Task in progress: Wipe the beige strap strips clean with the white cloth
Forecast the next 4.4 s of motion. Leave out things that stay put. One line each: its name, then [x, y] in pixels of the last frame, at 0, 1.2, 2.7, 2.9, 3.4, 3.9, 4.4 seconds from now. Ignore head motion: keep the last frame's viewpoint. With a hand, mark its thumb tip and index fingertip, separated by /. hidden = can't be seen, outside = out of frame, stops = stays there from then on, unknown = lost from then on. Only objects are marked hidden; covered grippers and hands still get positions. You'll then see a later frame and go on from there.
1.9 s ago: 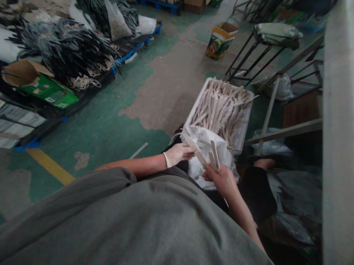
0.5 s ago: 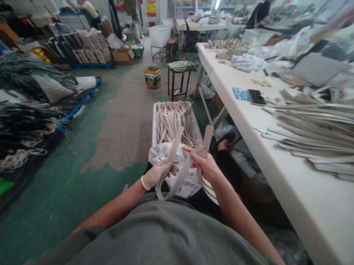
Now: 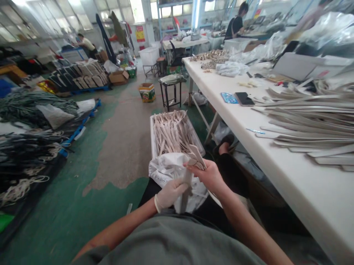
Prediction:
bunch of beige straps: [199, 160] [220, 156] [200, 147] [198, 142] [191, 143] [183, 173] [178, 170]
thin white translucent sleeve: hidden hidden [182, 172] [182, 171] [176, 166] [109, 148] [150, 180]
right hand: [187, 166]/[185, 167] [210, 160]/[209, 160] [186, 156]/[187, 158] [185, 150]/[186, 152] [178, 149]/[181, 151] [173, 176]/[176, 180] [169, 182]/[170, 177]

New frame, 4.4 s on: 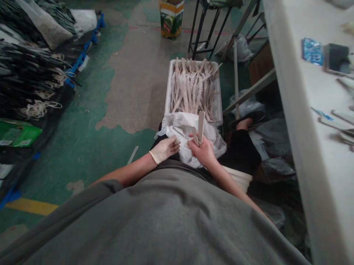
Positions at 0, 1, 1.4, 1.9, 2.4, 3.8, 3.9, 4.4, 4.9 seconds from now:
bunch of beige straps: [200, 132] [184, 139] [190, 135] [185, 151] [200, 123] [207, 118] [204, 117] [196, 122] [184, 129]
thin white translucent sleeve: [166, 134] [166, 137] [165, 141] [168, 145] [182, 136] [185, 135] [184, 137] [147, 117] [166, 134]
left hand: [177, 135]/[176, 140] [182, 140]/[181, 144] [182, 146]/[182, 151] [176, 162]/[173, 167] [166, 153]/[164, 149] [183, 152]/[182, 154] [185, 159]/[183, 158] [156, 114]/[157, 119] [184, 137]/[184, 138]
right hand: [188, 141]/[189, 137] [185, 145]/[182, 133] [182, 142]/[183, 144] [170, 135]/[169, 142] [183, 126]/[191, 126] [189, 122]/[194, 123] [187, 124]/[192, 124] [186, 129]/[186, 121] [183, 134]/[180, 127]

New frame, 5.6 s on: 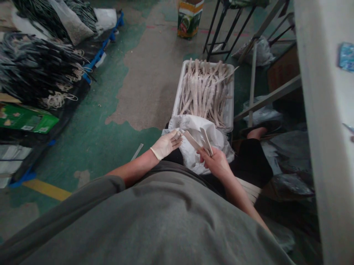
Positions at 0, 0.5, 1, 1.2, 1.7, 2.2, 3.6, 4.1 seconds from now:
bunch of beige straps: [207, 144] [194, 148] [194, 148] [191, 146] [188, 139] [205, 142] [205, 147] [210, 160]
thin white translucent sleeve: [176, 133] [172, 133] [171, 134] [170, 136] [166, 132] [169, 133] [186, 142] [189, 146]
single beige strap: [192, 141] [187, 146] [187, 146] [186, 145] [181, 142] [189, 144] [196, 150] [193, 150]
left hand: [178, 129]/[178, 133] [178, 130]/[179, 134] [178, 131]/[180, 134] [181, 137]/[183, 139] [178, 134]/[179, 137] [178, 133]/[180, 136] [190, 139]/[193, 144] [184, 140]/[190, 143]
right hand: [197, 150]/[197, 156] [194, 153]/[197, 164] [193, 154]/[194, 162] [189, 149]/[192, 159] [188, 145]/[193, 155] [193, 146]/[197, 156] [198, 151]/[203, 161] [205, 155]/[201, 149]

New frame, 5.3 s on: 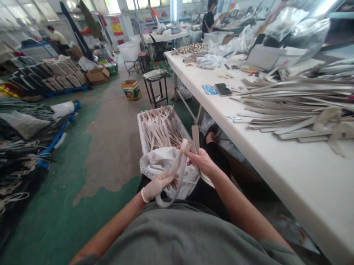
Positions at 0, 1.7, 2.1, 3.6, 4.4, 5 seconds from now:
bunch of beige straps: [196, 146] [214, 161] [210, 160] [177, 145] [180, 148] [184, 158]
left hand: [174, 177]/[178, 178] [171, 160]/[171, 162] [180, 171]/[180, 173] [177, 164]/[174, 165] [183, 182]/[179, 179] [182, 178]/[178, 177]
right hand: [184, 152]/[180, 153] [208, 162]/[207, 161] [207, 162]/[207, 161] [171, 152]/[172, 154] [174, 149]/[174, 152] [175, 161]/[178, 164]

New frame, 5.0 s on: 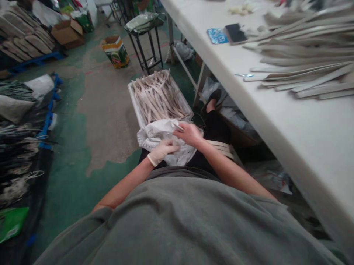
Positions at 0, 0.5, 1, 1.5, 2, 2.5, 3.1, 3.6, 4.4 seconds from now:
bunch of beige straps: [180, 129] [175, 128] [173, 135] [166, 134] [174, 125] [160, 139] [158, 130] [157, 131] [158, 143]
thin white translucent sleeve: [176, 141] [169, 139] [162, 139] [162, 138] [128, 126] [136, 128] [141, 129] [119, 124] [127, 142]
single beige strap: hidden hidden hidden hidden [165, 124] [151, 135] [152, 131] [146, 135] [149, 146]
left hand: [179, 148]/[175, 148] [180, 150]/[176, 155] [167, 139]/[168, 138] [174, 148]/[173, 147] [129, 117]/[132, 124] [137, 120]/[140, 125] [151, 128]/[154, 133] [130, 131]/[142, 130] [138, 138]/[144, 139]
right hand: [170, 133]/[174, 135] [167, 135]/[172, 135] [165, 151]/[168, 146] [165, 157]/[165, 151] [169, 134]/[174, 141] [162, 144]/[170, 150] [158, 138]/[164, 147] [151, 138]/[162, 147] [155, 147]/[162, 155]

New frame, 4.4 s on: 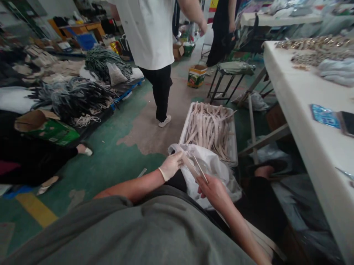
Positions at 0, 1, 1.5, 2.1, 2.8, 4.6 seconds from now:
bunch of beige straps: [200, 171] [208, 166] [208, 177] [274, 198] [278, 184] [263, 179]
thin white translucent sleeve: [176, 150] [193, 164] [190, 174] [185, 190] [221, 191] hidden
single beige strap: [191, 167] [202, 172] [200, 174] [185, 190] [221, 191] [216, 143]
left hand: [187, 154]/[189, 158] [201, 162]/[203, 167] unknown
right hand: [196, 173]/[197, 184] [206, 170]/[203, 178] [207, 175]/[200, 173] [243, 191]/[233, 194] [263, 176]/[249, 175] [257, 179]/[253, 176]

